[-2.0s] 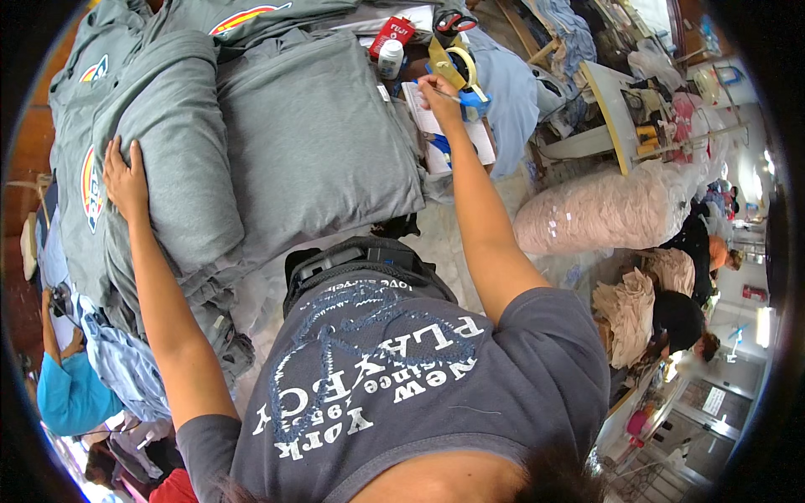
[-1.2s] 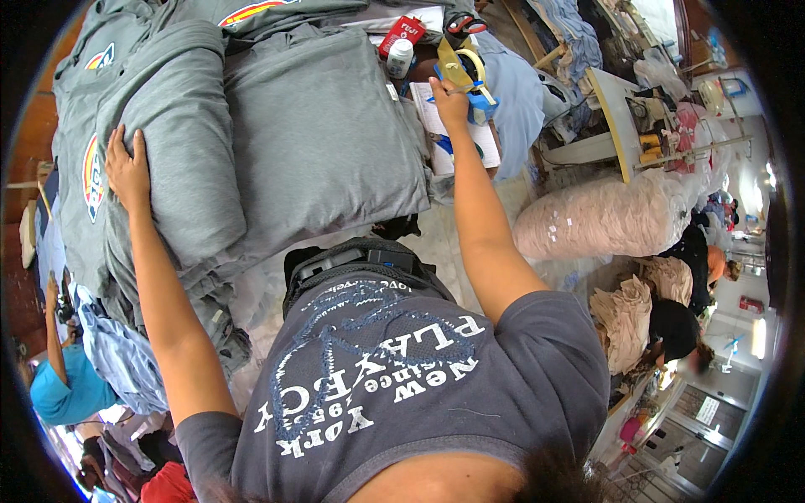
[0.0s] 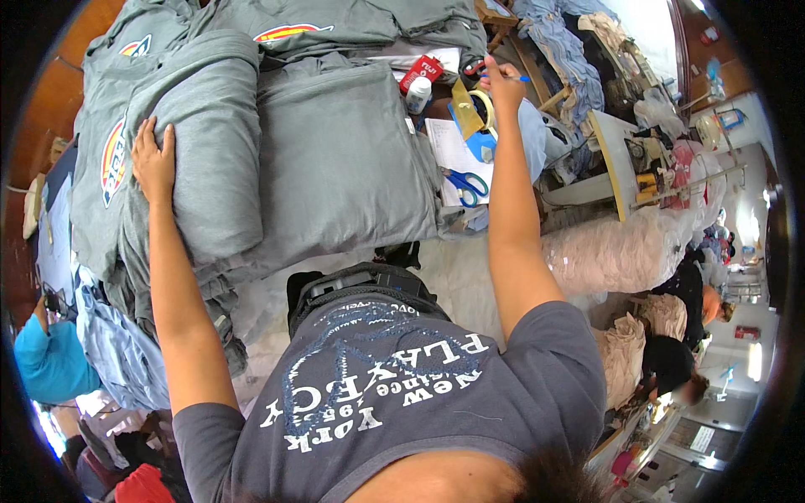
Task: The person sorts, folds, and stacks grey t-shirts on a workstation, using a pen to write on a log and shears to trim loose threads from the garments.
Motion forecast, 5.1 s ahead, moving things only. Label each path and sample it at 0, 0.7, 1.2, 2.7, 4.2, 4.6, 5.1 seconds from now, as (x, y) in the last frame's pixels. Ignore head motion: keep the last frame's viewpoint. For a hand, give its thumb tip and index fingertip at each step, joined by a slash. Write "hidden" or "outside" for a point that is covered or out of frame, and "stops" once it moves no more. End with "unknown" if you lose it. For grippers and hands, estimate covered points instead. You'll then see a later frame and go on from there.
thick stack of grey t-shirts: (206, 145) (213, 157) (218, 165) (138, 234) (121, 225) stops
bundle of grey t-shirts: (343, 158) (343, 158) (343, 158) (269, 169) (275, 146) (270, 141) (267, 138)
left hand: (170, 129)/(152, 117) (177, 127)/(156, 118) (162, 150)/(146, 149) (140, 291)/(157, 275) (254, 175)/(267, 150) (250, 173)/(263, 148) (230, 152)/(241, 126)
right hand: (489, 57)/(490, 74) (445, 51)/(452, 49) (275, 109)/(257, 127) (298, 106)/(293, 85) (285, 192)/(284, 183) (285, 187)/(285, 179) (284, 179)/(284, 173)

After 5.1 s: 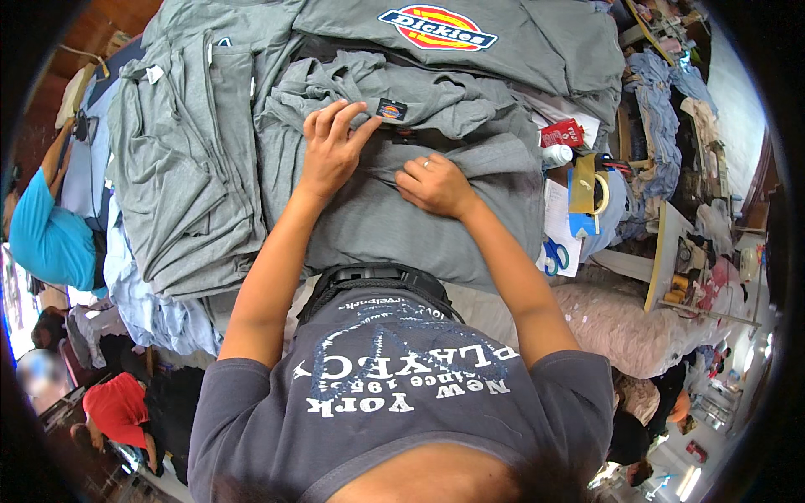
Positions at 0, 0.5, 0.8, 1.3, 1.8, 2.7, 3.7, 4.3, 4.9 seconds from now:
bundle of grey t-shirts: (396, 132) (411, 178) (416, 184) (429, 202) (421, 196) (415, 182) (406, 161) (393, 161) (404, 178)
left hand: (355, 137)/(381, 116) (392, 177)/(402, 150) (388, 171)/(392, 144) (491, 284)/(517, 260) (478, 264)/(479, 257) (460, 196)/(444, 168) (400, 245)/(396, 215) (358, 199)/(346, 173) (356, 241)/(339, 237)
right hand: (404, 187)/(408, 183) (488, 104)/(497, 85) (536, 252)/(542, 244) (501, 291)/(517, 281) (525, 275)/(520, 257) (471, 228)/(472, 197) (483, 123)/(506, 109) (439, 235)/(436, 221) (540, 117)/(541, 107)

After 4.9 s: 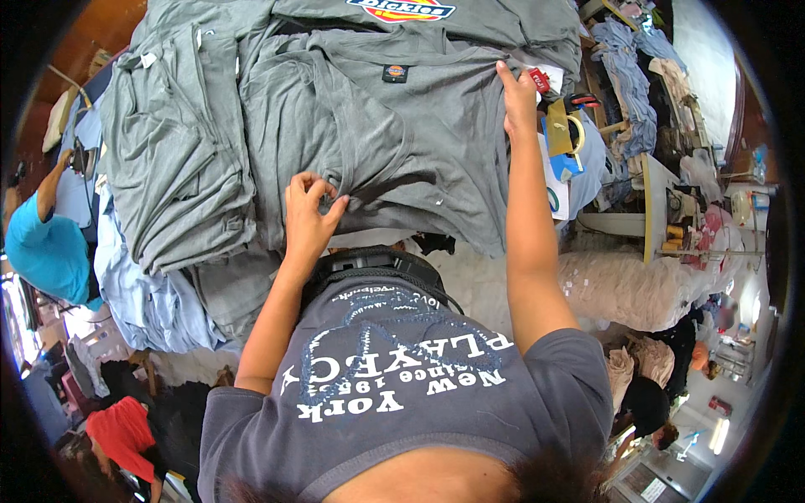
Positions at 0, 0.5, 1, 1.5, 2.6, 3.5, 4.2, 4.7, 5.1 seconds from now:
bundle of grey t-shirts: (384, 132) (377, 129) (394, 136) (389, 133) (401, 142) (426, 133) (296, 136) (320, 127) (308, 127)
left hand: (344, 195)/(326, 193) (407, 86)/(403, 98) (357, 147)/(344, 143) (351, 166)/(337, 140) (381, 163)/(366, 159) (413, 173)/(416, 159) (240, 183)/(219, 149) (358, 178)/(373, 159) (225, 84)/(227, 52)
right hand: (502, 62)/(502, 55) (425, 150)/(424, 110) (512, 69)/(502, 65) (509, 61)/(509, 53) (496, 66)/(514, 55) (465, 227)/(482, 218) (467, 198)/(465, 194) (557, 146)/(563, 141) (566, 96)/(571, 103)

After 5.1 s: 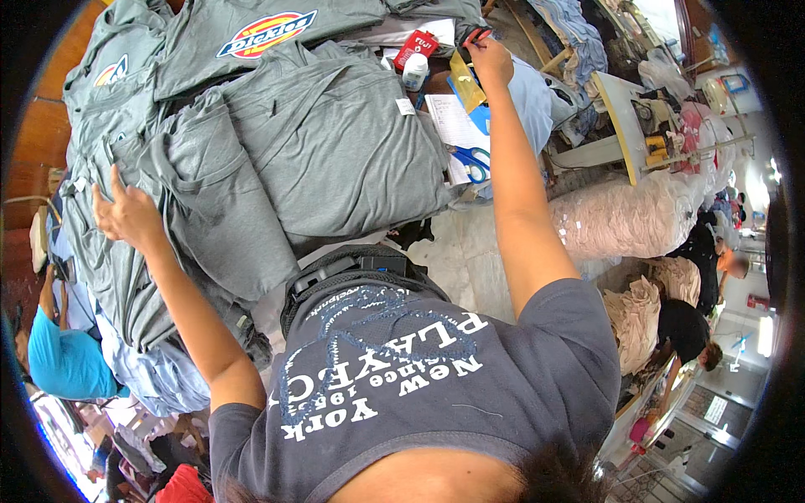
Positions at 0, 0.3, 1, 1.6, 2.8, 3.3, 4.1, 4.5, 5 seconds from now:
blue ballpoint pen: (482, 36) (512, 33) (469, 116) (467, 107) (508, 74) (483, 33) hidden hidden hidden
bundle of grey t-shirts: (214, 195) (214, 195) (214, 195) (214, 195) (214, 195) (214, 195) (208, 209) (150, 257) (128, 256)
left hand: (137, 184)/(127, 160) (269, 170)/(271, 152) (272, 165)/(270, 153) unknown
right hand: (467, 45)/(477, 49) (535, 24)/(536, 20) (462, 101)/(457, 100) (442, 93)/(447, 107) (507, 54)/(493, 61) (472, 37)/(496, 32) (367, 130)/(366, 114) (373, 127)/(372, 112) (357, 98)/(351, 73)

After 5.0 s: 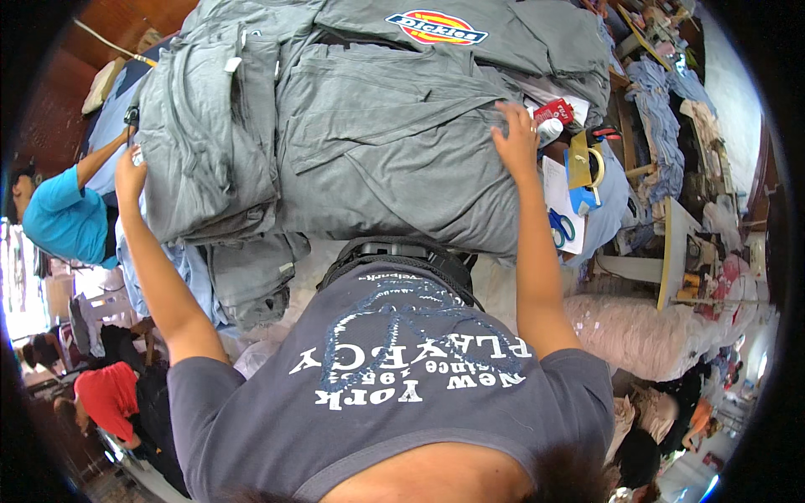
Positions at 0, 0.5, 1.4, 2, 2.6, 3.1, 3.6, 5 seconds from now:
bundle of grey t-shirts: (396, 145) (416, 150) (428, 135) (408, 142) (406, 147) (402, 160) (409, 158) (413, 156)
left hand: (143, 162)/(137, 146) (307, 121)/(317, 114) (366, 102)/(384, 88) (360, 174)/(375, 160) (314, 111)/(336, 64) (295, 160)/(319, 153) (347, 64)/(330, 49) (335, 85)/(340, 75)
right hand: (495, 130)/(502, 107) (541, 124)/(548, 121) (542, 132)/(541, 125) (471, 60)/(480, 54) (496, 200)/(488, 200) (495, 203)/(484, 201) (477, 69)/(483, 64) (532, 107)/(530, 106)

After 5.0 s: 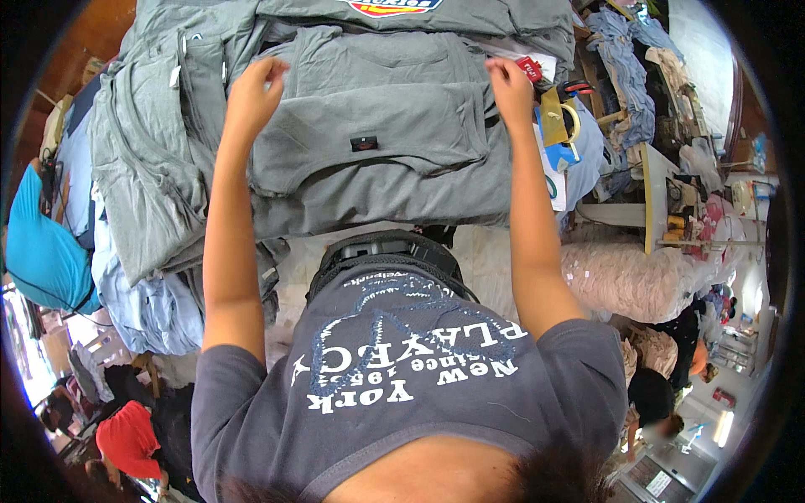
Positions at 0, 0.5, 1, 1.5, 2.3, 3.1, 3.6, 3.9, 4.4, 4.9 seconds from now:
blue ballpoint pen: hidden hidden hidden hidden hidden hidden (585, 88) (611, 126) (554, 147) (550, 142)
bundle of grey t-shirts: (375, 136) (383, 133) (383, 142) (375, 140) (400, 132) (378, 133) stops
left hand: (279, 77)/(283, 66) (305, 38)/(302, 14) (275, 194)/(296, 178) (396, 166)/(402, 148) (326, 173)/(339, 147) (346, 105)/(342, 90) (343, 103)/(338, 89) stops
right hand: (494, 66)/(493, 65) (474, 40)/(478, 37) (510, 177)/(506, 158) (490, 167)/(499, 167) (534, 144)/(533, 148) (571, 120)/(572, 117) (579, 79)/(582, 84) (640, 120)/(635, 111) (546, 127)/(541, 127) (535, 120)/(529, 135)

